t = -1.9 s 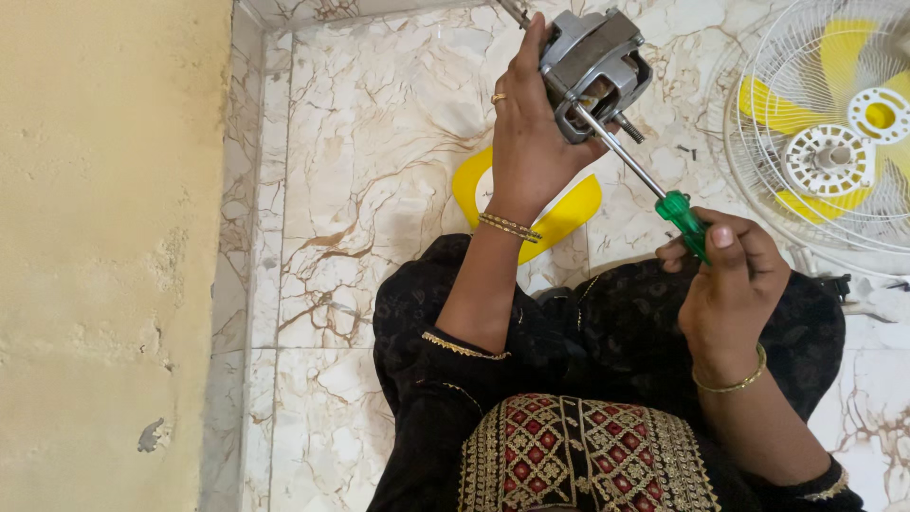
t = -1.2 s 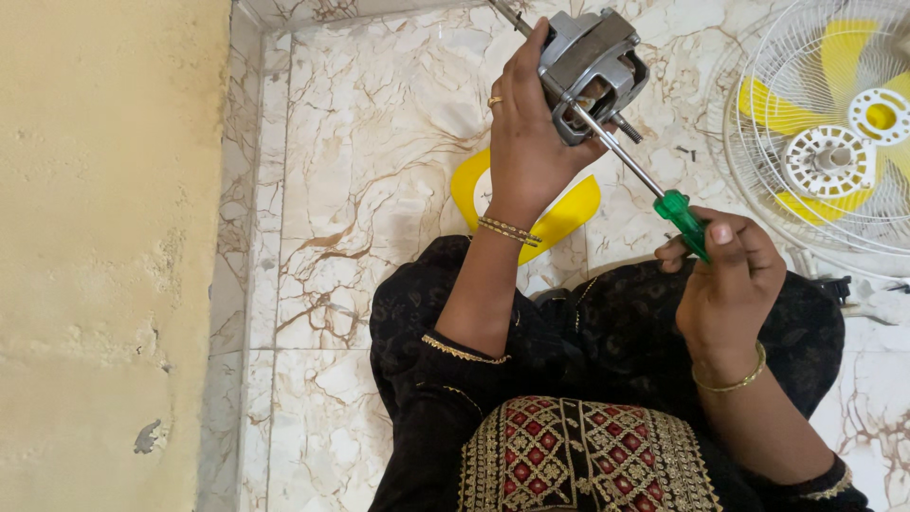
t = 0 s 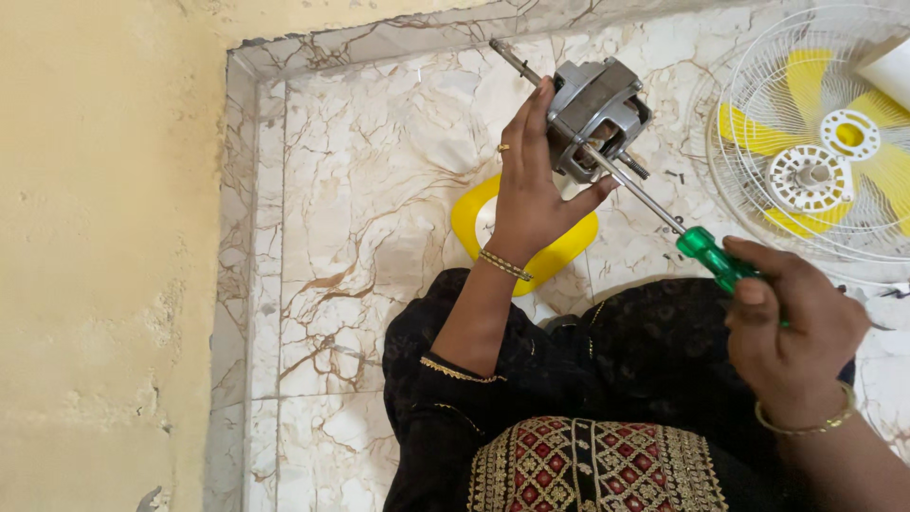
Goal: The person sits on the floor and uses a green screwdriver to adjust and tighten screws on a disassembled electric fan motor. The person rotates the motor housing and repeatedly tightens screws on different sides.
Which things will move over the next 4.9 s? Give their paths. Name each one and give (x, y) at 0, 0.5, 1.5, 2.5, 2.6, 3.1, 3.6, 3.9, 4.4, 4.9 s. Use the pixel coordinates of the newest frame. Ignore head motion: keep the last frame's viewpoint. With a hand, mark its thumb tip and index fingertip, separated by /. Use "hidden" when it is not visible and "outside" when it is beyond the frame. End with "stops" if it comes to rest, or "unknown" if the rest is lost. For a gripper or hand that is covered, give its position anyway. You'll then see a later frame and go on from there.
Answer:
green-handled screwdriver: (680, 230) (679, 224) (664, 228) (657, 231) (655, 236) (643, 240) (647, 236) (622, 246) (607, 248) (650, 233)
left hand: (615, 184)/(544, 87) (619, 184)/(540, 83) (661, 224)/(680, 214) (654, 220)/(666, 218) (657, 218)/(658, 224) (662, 218)/(637, 225) (640, 221)/(656, 214) (634, 213)/(614, 231) (633, 204)/(608, 217) (632, 217)/(656, 209)
right hand: (731, 265)/(736, 246) (709, 264)/(724, 263) (694, 311)/(759, 305) (693, 308)/(718, 304) (676, 311)/(690, 322) (659, 312)/(693, 289) (673, 311)/(658, 306) (645, 319)/(642, 320) (610, 356)/(618, 323) (687, 320)/(683, 306)

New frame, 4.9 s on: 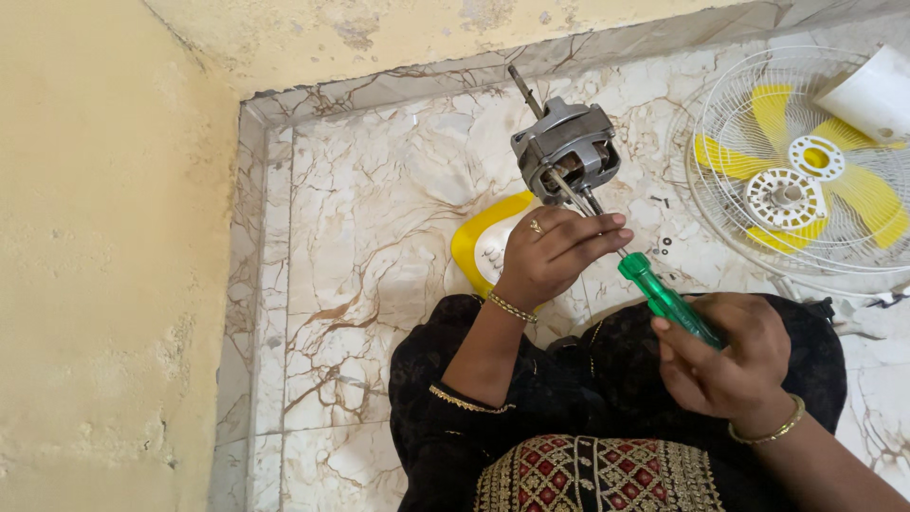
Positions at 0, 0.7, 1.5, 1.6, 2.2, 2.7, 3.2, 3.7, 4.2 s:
green-handled screwdriver: (624, 255) (612, 258) (605, 263) (610, 260) (615, 253) (671, 228) (696, 201) (700, 193) (694, 170)
left hand: (607, 241)/(627, 233) (587, 242)/(611, 230) (595, 232)/(593, 241) (599, 231)/(594, 239) (566, 216)/(512, 126) (581, 194)/(530, 149) (576, 196)/(534, 147) (573, 193)/(540, 152) (566, 176)/(535, 142)
right hand: (665, 334)/(660, 319) (625, 342)/(624, 347) (615, 341)/(609, 346) (630, 321)/(645, 316) (645, 313)/(643, 316) (771, 285)/(785, 260) (778, 246)/(809, 238) (815, 213)/(809, 178) (845, 178)/(822, 152)

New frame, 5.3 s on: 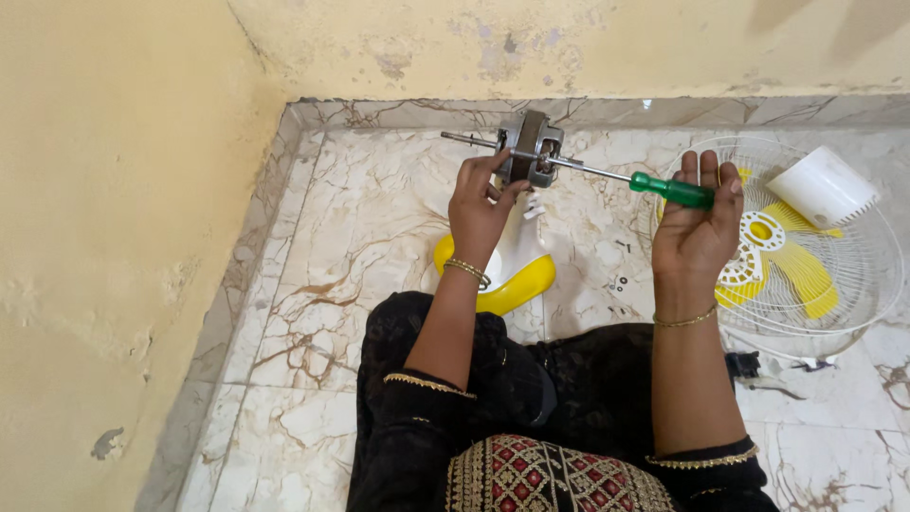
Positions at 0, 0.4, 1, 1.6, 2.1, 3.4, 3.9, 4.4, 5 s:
green-handled screwdriver: (630, 179) (632, 182) (628, 185) (681, 230) (562, 316) (551, 322) stops
right hand: (736, 181)/(728, 166) (745, 189)/(730, 177) (710, 191)/(711, 182) (747, 219)/(765, 211) (581, 282)/(582, 274) (536, 173)/(547, 159) stops

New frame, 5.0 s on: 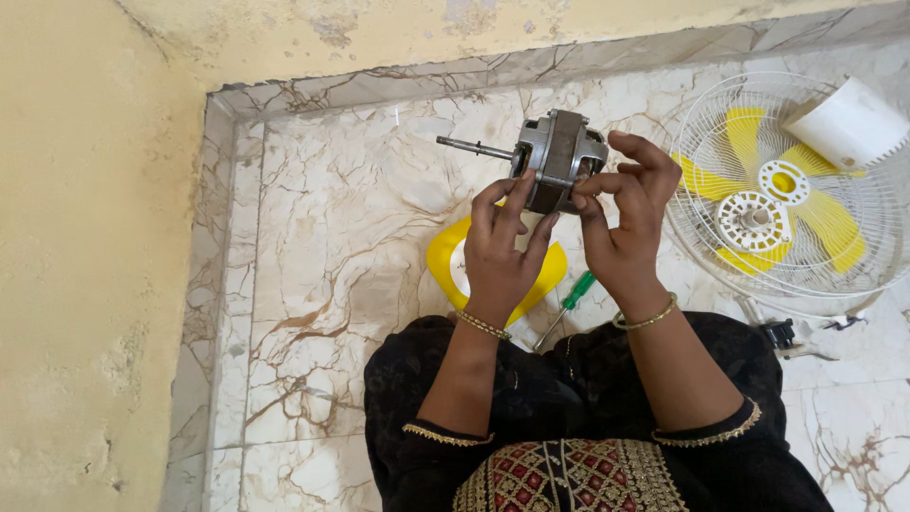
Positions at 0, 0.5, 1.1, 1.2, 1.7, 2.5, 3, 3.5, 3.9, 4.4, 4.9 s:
grey metal fan motor: (559, 162) (559, 162) (558, 162) (557, 162) (559, 161) (560, 157) (573, 151) (569, 150) (568, 151) (572, 150) (531, 141)
long motor housing screw: (574, 186) (575, 189) (577, 190) (578, 190) (576, 187) (714, 160) (707, 241) (689, 262) (687, 262) (694, 255) (685, 286)
left hand: (554, 219)/(530, 171) (554, 218)/(530, 171) (554, 218)/(530, 172) (553, 218)/(529, 172) (554, 218)/(530, 172) (555, 213)/(532, 169) (565, 210)/(542, 167) (560, 210)/(538, 169) (558, 210)/(539, 169) (563, 210)/(542, 168) (592, 255)/(571, 226)
right hand: (569, 193)/(584, 181) (575, 201)/(598, 180) (575, 188)/(585, 177) (575, 196)/(590, 182) (574, 195)/(594, 182) (681, 192)/(694, 188) (684, 260)/(685, 260) (672, 281)/(677, 288) (671, 279)/(675, 288) (669, 255)/(669, 270) (608, 261)/(610, 254)

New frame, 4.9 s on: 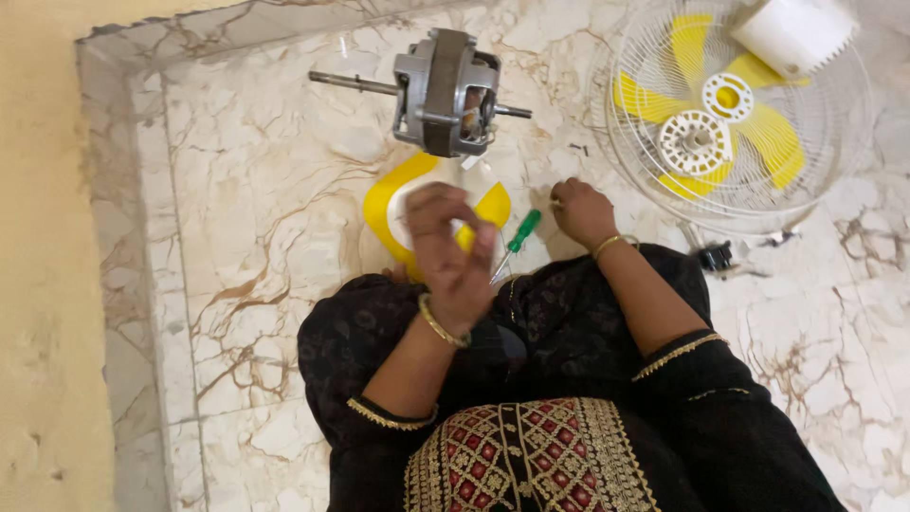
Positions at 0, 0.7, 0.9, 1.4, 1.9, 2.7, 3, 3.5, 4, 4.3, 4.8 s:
green-handled screwdriver: (510, 252) (492, 241) (487, 235) (492, 211) (561, 110) (524, 165) (520, 171) (522, 174) (529, 171) (529, 174) (509, 193)
grey metal fan motor: (445, 94) (445, 94) (445, 94) (445, 94) (445, 94) (373, 106) (389, 105) (397, 107) (403, 106) stops
long motor housing screw: (597, 220) (577, 218) stops
left hand: (493, 224)/(466, 195) outside/(671, 506) outside outside outside (385, 175)/(355, 165) (387, 181)/(363, 172) (394, 192)/(361, 163) (394, 192)/(364, 161) (391, 189)/(362, 159) (401, 190)/(360, 161)
right hand: (553, 211)/(555, 202) (523, 224)/(509, 216) (517, 219)/(509, 213) (522, 210)/(520, 190) (648, 74)/(654, 75) (584, 175)/(579, 167) (575, 178)/(576, 171) (572, 178)/(574, 175) (576, 192)/(590, 168) (557, 190)/(586, 176) (550, 216)/(582, 203)

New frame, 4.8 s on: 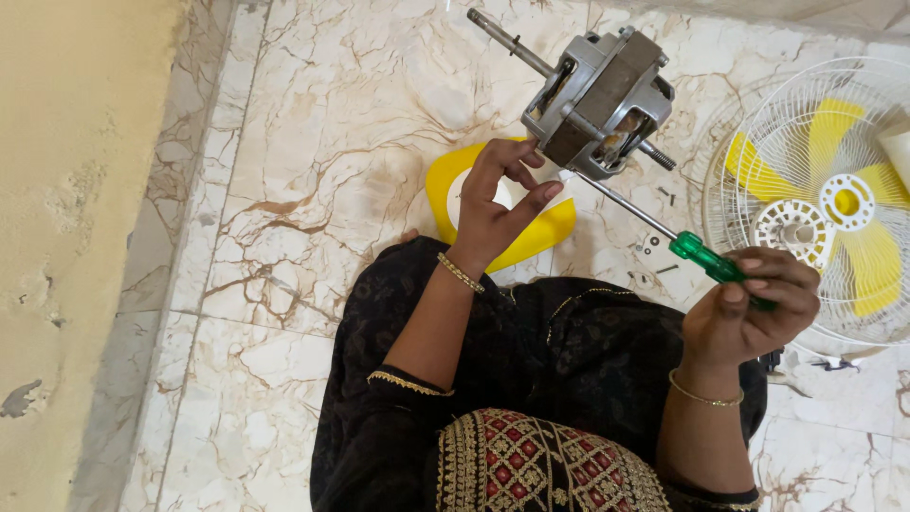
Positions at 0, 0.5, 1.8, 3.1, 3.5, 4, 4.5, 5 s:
green-handled screwdriver: (673, 238) (660, 242) (609, 250) (586, 270) (584, 275) (644, 273) (701, 190) (698, 205)
left hand: (558, 190)/(535, 145) (551, 193)/(528, 145) (597, 262)/(639, 254) (578, 302)/(610, 262) (498, 205)/(506, 127) (542, 212)/(545, 159) (553, 210)/(560, 162) (550, 209)/(549, 167)
right hand: (729, 288)/(766, 285) (704, 299)/(742, 317) (621, 308)/(627, 328) (596, 333)/(627, 304) (588, 333)/(617, 315) (665, 334)/(689, 315) (794, 212)/(791, 209) (800, 242)/(799, 223)

